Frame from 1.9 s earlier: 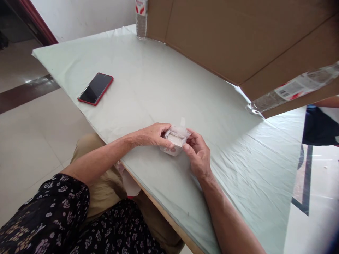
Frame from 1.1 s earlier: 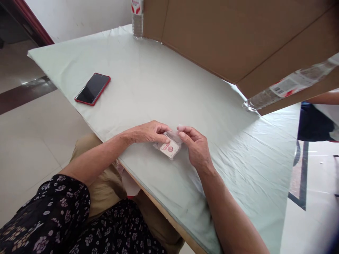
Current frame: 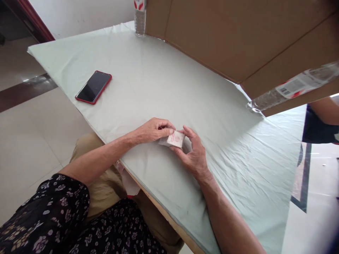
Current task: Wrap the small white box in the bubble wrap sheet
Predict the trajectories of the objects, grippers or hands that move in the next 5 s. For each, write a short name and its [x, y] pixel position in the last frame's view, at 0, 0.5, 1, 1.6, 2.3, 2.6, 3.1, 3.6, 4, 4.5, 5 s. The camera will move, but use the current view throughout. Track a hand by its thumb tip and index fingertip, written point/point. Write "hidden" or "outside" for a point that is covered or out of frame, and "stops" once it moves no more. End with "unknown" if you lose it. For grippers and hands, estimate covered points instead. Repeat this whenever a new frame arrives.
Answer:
small white box with red logo: [176, 140] [176, 136] [174, 132] [174, 132] [173, 130] [174, 133] [171, 143] [167, 143] stops
bubble wrap sheet: [174, 140] [175, 137] [174, 133] [174, 133] [173, 131] [175, 132] [176, 133] [172, 135] [173, 134] [179, 129] [180, 127]
left hand: [174, 131]/[175, 132] [169, 142]/[179, 119] [166, 140]/[173, 113] [166, 136]/[174, 114] [171, 130]/[171, 116] [172, 133]/[173, 115] [175, 133]/[178, 115] [169, 125]/[175, 122] [167, 123]/[172, 118] [169, 121]/[170, 118] [158, 120]/[156, 122]
right hand: [171, 145]/[182, 125] [173, 145]/[187, 123] [174, 144]/[187, 122] [173, 140]/[185, 121] [179, 130]/[175, 130] [183, 122]/[180, 125] [194, 100]/[191, 103] [176, 125]/[184, 132] [197, 123]/[197, 128] [188, 129]/[192, 138] [194, 125]/[195, 133]

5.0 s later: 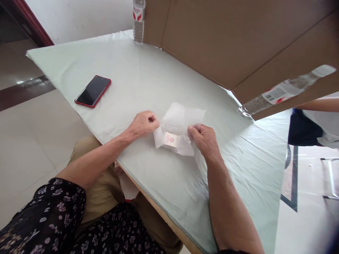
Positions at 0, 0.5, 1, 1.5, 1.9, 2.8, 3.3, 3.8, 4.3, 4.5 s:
small white box with red logo: [171, 140] [171, 140] [171, 140] [171, 138] [209, 136] [211, 136] [211, 136] [209, 136] [173, 134] [172, 134]
bubble wrap sheet: [177, 130] [172, 130] [168, 142] [170, 139] stops
left hand: [156, 123]/[154, 125] [154, 117]/[159, 114] [158, 146]/[153, 150] [159, 143]/[166, 130] [157, 141]/[167, 124] [155, 145]/[164, 121] [155, 153]/[166, 127] [158, 147]/[167, 126] [158, 148]/[167, 122] [158, 149]/[167, 122]
right hand: [190, 128]/[191, 136] [194, 125]/[192, 128] [175, 156]/[179, 164] [171, 143]/[171, 131] [205, 136]/[208, 130] [178, 155]/[178, 140] [179, 155]/[177, 139] [207, 138]/[211, 134] [177, 138]/[173, 129] [177, 139]/[173, 129]

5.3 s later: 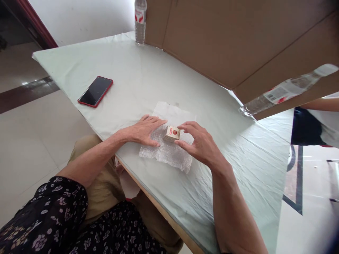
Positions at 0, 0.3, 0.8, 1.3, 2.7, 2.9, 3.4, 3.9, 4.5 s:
bubble wrap sheet: [167, 138] [167, 138] [168, 136] [173, 127] [174, 128] [174, 128] [175, 125] [171, 125] [170, 124]
left hand: [159, 145]/[167, 123] [158, 134]/[168, 124] [159, 133]/[163, 131] [166, 140]/[170, 139] [168, 132]/[168, 133] [169, 132]/[168, 133] [167, 133]/[168, 130] [155, 127]/[154, 120] [156, 130]/[156, 120]
right hand: [178, 140]/[176, 131] [173, 163]/[171, 161] [178, 161]/[174, 165] [184, 142]/[183, 145] [180, 134]/[181, 137] [182, 133]/[182, 132] [175, 140]/[170, 140] [176, 139]/[169, 139] [173, 138]/[169, 139]

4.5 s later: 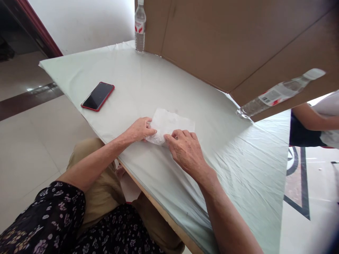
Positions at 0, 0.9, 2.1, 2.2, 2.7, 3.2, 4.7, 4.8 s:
bubble wrap sheet: [169, 126] [173, 127] [181, 134] [181, 134] [181, 133] [180, 131] [176, 130] [177, 129]
left hand: [156, 132]/[155, 123] [158, 133]/[156, 131] [169, 141]/[173, 141] [168, 142]/[173, 141] [172, 144]/[173, 143] [172, 144]/[175, 143] [174, 143]/[181, 138] [174, 142]/[180, 140]
right hand: [172, 140]/[168, 141] [172, 140]/[168, 142] [197, 137]/[196, 137] [198, 141]/[201, 140] [184, 141]/[195, 128] [180, 137]/[190, 125] [176, 128]/[182, 120] [177, 127]/[181, 120]

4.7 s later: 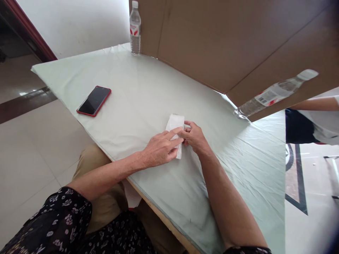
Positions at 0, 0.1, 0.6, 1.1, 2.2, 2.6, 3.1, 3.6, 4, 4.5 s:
small white box with red logo: hidden hidden hidden hidden [175, 153] [170, 150] [172, 147] [169, 147] stops
bubble wrap sheet: [176, 133] [176, 132] [176, 133] [177, 132] [174, 153] [172, 146] stops
left hand: [174, 146]/[181, 142] [174, 146]/[180, 143] [174, 147]/[180, 145] [172, 146]/[178, 143] [164, 154]/[171, 147] [169, 145]/[162, 145] [171, 150]/[176, 138] [172, 151]/[175, 140] [172, 151]/[176, 138] [173, 151]/[177, 133]
right hand: [176, 131]/[181, 122] [176, 130]/[180, 123] [174, 125]/[177, 125] [176, 123]/[175, 122] [174, 157]/[172, 146] [175, 145]/[172, 145] [188, 138]/[187, 133] [177, 143]/[170, 138] [176, 141]/[173, 137] [177, 141]/[171, 141]

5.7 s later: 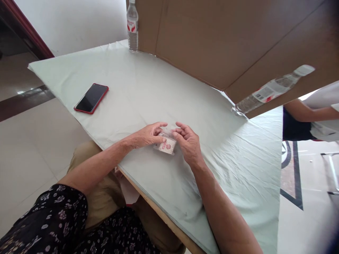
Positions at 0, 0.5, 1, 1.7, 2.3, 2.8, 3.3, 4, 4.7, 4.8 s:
small white box with red logo: [167, 145] [169, 145] [164, 144] [167, 141] [169, 138] [169, 138] [170, 138] [170, 138] [172, 145] [171, 146]
left hand: [166, 140]/[168, 124] [168, 139]/[170, 127] [168, 137]/[169, 138] [165, 135]/[167, 136] [167, 134]/[168, 124] [163, 143]/[168, 121] [163, 143]/[166, 119] [162, 143]/[169, 121] [171, 150]/[177, 127] [172, 152]/[176, 128]
right hand: [174, 131]/[175, 123] [175, 131]/[173, 129] [170, 142]/[167, 142] [165, 150]/[174, 128] [167, 145]/[174, 129] [168, 146]/[177, 128] [169, 146]/[179, 128] [175, 142]/[176, 133] [186, 138]/[182, 137] [190, 136]/[187, 136]

